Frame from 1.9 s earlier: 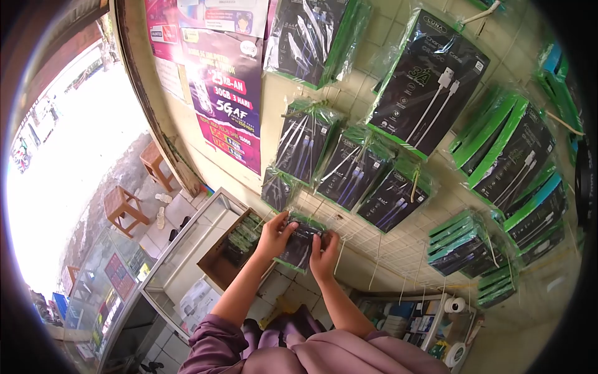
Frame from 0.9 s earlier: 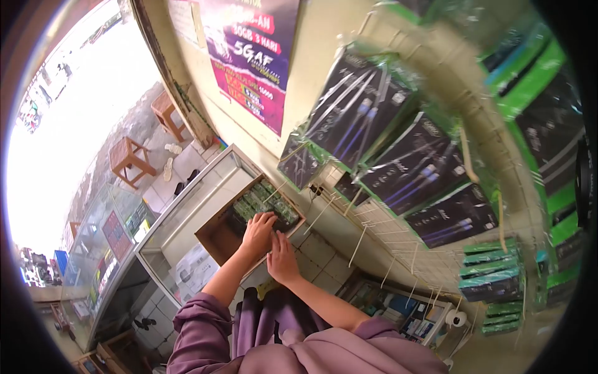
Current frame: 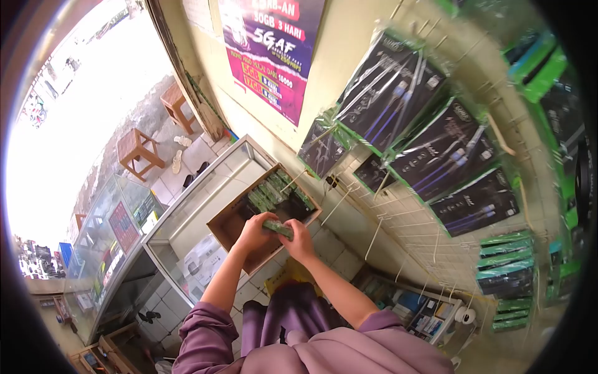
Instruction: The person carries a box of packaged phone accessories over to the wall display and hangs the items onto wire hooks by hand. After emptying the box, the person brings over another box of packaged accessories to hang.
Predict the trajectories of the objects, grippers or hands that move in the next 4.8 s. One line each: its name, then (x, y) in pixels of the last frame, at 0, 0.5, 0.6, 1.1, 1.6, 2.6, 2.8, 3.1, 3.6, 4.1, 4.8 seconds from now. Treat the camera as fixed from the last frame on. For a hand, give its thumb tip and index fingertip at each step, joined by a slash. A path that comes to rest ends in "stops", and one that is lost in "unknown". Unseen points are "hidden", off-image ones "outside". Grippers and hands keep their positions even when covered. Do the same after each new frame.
black and green cable package: (277, 230) (310, 247) (322, 246) (346, 235) (351, 233) (372, 181) stops
black and green cable package: hidden hidden hidden hidden hidden hidden hidden hidden (294, 212) (294, 229) (338, 226)
left hand: (275, 235)/(276, 219) (309, 231)/(309, 216) (323, 229)/(321, 213) (353, 217)/(347, 204) (354, 218)/(352, 204) (324, 216)/(324, 209) (295, 229)/(296, 218) (294, 213)/(300, 197) (289, 212)/(294, 202) (289, 235)/(289, 218) (354, 217)/(350, 195)
right hand: (280, 235)/(286, 225) (326, 250)/(333, 246) (337, 249)/(344, 245) (364, 236)/(369, 231) (365, 238)/(372, 230) (349, 231)/(362, 219) (294, 253)/(296, 237) (295, 223)/(303, 206) (289, 222)/(297, 210) (302, 232)/(311, 225) (358, 239)/(363, 232)

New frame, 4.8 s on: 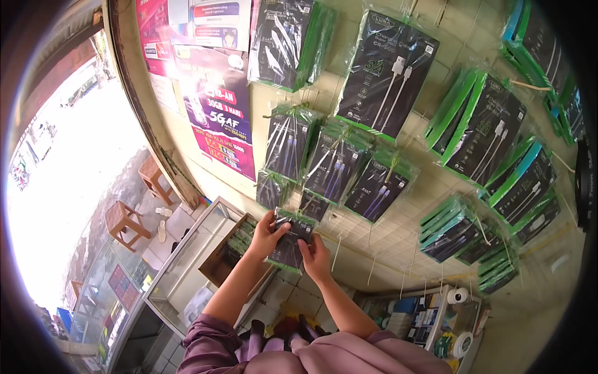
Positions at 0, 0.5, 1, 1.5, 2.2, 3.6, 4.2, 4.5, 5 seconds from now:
black and green cable package: (290, 240) (307, 221) (311, 209) (311, 209) (311, 209) hidden hidden hidden hidden
black and green cable package: hidden hidden hidden (237, 255) (238, 270) (310, 216) (309, 209) stops
black and green cable package: hidden hidden hidden hidden hidden hidden hidden (243, 254) (233, 269)
left hand: (289, 225)/(286, 213) (302, 218)/(295, 205) (268, 248)/(270, 245) (231, 261)/(233, 243) (232, 267)/(228, 257) (305, 214)/(297, 202) (234, 267)/(235, 255) (233, 252)/(236, 238) (221, 265)/(219, 254)
right hand: (300, 241)/(303, 237) (315, 214)/(319, 215) (280, 248)/(286, 235) (240, 266)/(240, 248) (242, 262)/(241, 254) (319, 208)/(332, 204) (248, 263)/(249, 249) (243, 259)/(244, 246) (234, 266)/(236, 255)

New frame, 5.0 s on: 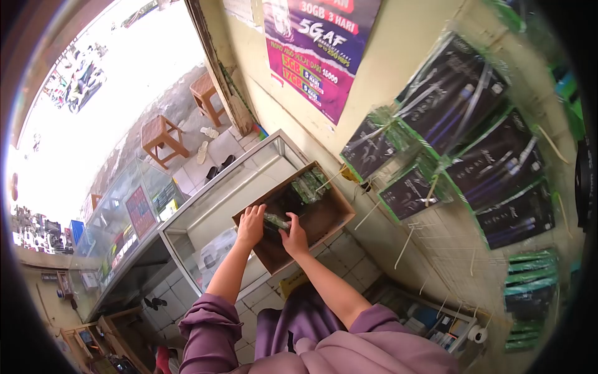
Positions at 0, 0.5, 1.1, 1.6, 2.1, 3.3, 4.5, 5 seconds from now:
black and green cable package: (275, 224) (324, 242) (385, 232) (386, 232) (400, 210) (406, 200) stops
black and green cable package: hidden hidden hidden hidden hidden (296, 205) (377, 291) (431, 290)
left hand: (263, 222)/(265, 207) (318, 241)/(321, 229) (385, 227)/(388, 216) (387, 225)/(389, 211) (402, 202)/(391, 186) (288, 205)/(297, 193) (389, 304)/(396, 261) (456, 290)/(451, 275)
right hand: (281, 228)/(288, 215) (344, 250)/(351, 239) (401, 253)/(406, 244) (404, 252)/(409, 244) (417, 223)/(423, 226) (294, 220)/(303, 203) (392, 305)/(403, 293) (456, 302)/(455, 297)

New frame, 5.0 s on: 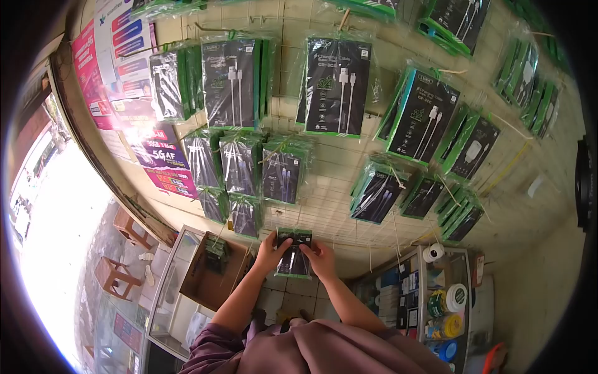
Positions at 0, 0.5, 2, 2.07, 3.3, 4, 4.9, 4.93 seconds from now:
black and green cable package: (293, 253) (301, 226) (301, 211) (301, 211) (301, 211) (301, 211) hidden hidden
black and green cable package: hidden hidden (211, 253) (211, 254) (288, 257) (291, 254) (298, 217) (298, 217)
left hand: (291, 240)/(287, 235) (295, 216)/(285, 209) (208, 262)/(205, 247) (207, 263)/(206, 248) (280, 250)/(278, 241) (285, 245)/(281, 236) (272, 234)/(269, 229) (266, 239)/(263, 235)
right hand: (301, 246)/(305, 245) (305, 217)/(309, 217) (210, 260)/(210, 248) (209, 260)/(210, 250) (302, 243)/(306, 239) (307, 239)/(309, 240) (302, 228)/(317, 219) (297, 235)/(310, 226)

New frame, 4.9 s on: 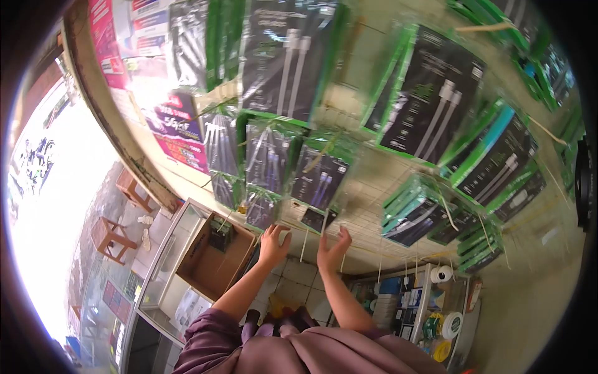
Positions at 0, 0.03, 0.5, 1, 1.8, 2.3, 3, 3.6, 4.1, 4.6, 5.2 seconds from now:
black and green cable package: hidden hidden hidden (220, 235) (243, 277) (306, 267) (309, 250) (311, 259) (320, 225) (318, 220) (318, 220)
left hand: (290, 235)/(287, 229) (282, 240)/(280, 234) (218, 260)/(218, 253) (214, 236)/(214, 223) (233, 273)/(230, 263) (300, 257)/(297, 244) (304, 235)/(301, 226) (310, 231)/(309, 231) (311, 226)/(305, 218) (226, 266)/(224, 260) (214, 229)/(213, 215)
right hand: (324, 234)/(342, 227) (317, 241)/(334, 233) (231, 259)/(229, 248) (216, 243)/(219, 226) (251, 277)/(254, 267) (325, 266)/(330, 268) (325, 244)/(329, 245) (324, 249)/(329, 250) (329, 226)/(340, 220) (235, 266)/(234, 259) (222, 234)/(224, 222)

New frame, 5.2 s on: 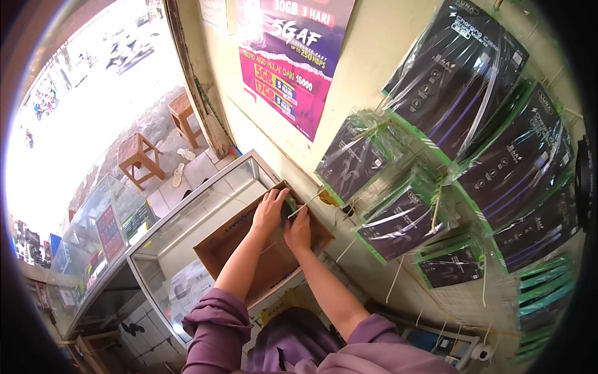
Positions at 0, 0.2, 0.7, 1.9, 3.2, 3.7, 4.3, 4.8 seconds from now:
black and green cable package: (288, 209) (281, 216) (273, 276) (428, 326) (442, 317) (446, 300) (452, 277) (452, 277)
left hand: (279, 210)/(288, 190) (269, 215)/(276, 199) (269, 284)/(265, 261) (459, 318)/(460, 293) (484, 296)/(482, 290) (479, 279)/(478, 271) (435, 327)/(442, 310) (393, 347)/(401, 337)
right hand: (288, 221)/(299, 206) (283, 223)/(293, 210) (283, 290)/(296, 277) (473, 327)/(474, 313) (489, 309)/(494, 299) (490, 290)/(498, 279) (453, 338)/(467, 330) (428, 362)/(438, 356)

